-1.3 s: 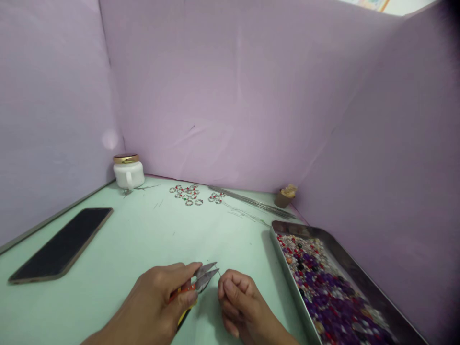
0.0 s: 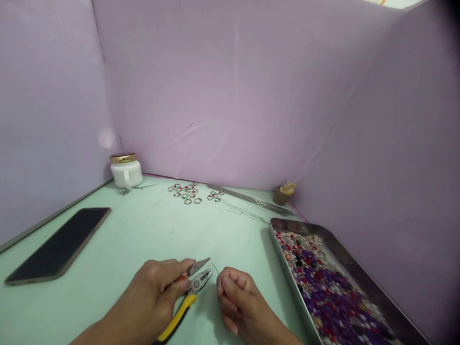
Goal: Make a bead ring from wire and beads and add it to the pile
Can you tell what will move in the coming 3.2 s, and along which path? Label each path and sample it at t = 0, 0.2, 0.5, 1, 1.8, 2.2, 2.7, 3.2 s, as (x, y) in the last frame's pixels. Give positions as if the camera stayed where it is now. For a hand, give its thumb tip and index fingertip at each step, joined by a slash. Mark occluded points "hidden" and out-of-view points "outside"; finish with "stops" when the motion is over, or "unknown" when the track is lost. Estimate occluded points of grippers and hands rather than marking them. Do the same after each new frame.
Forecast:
red-handled thread snips: (182, 277) (166, 253) (148, 238) (138, 244) stops
yellow and black pliers: (183, 305) (183, 305) (183, 305) (191, 301) (192, 300) (199, 311) (202, 314) (182, 291)
thin silver wire piece: (219, 275) (224, 273) (237, 289) (241, 338) (261, 316) (256, 317) stops
left hand: (191, 277)/(197, 290) (170, 249)/(175, 242) (156, 238)/(156, 230) (203, 287)/(200, 307) outside/(190, 334) (200, 330)/(198, 334) outside (162, 322)/(175, 308)
right hand: (225, 277)/(218, 293) (228, 272)/(225, 289) (228, 276)/(229, 284) (212, 301)/(211, 320) (249, 284)/(246, 298) (244, 287)/(241, 303) (244, 288)/(238, 302) (245, 285)/(241, 299)

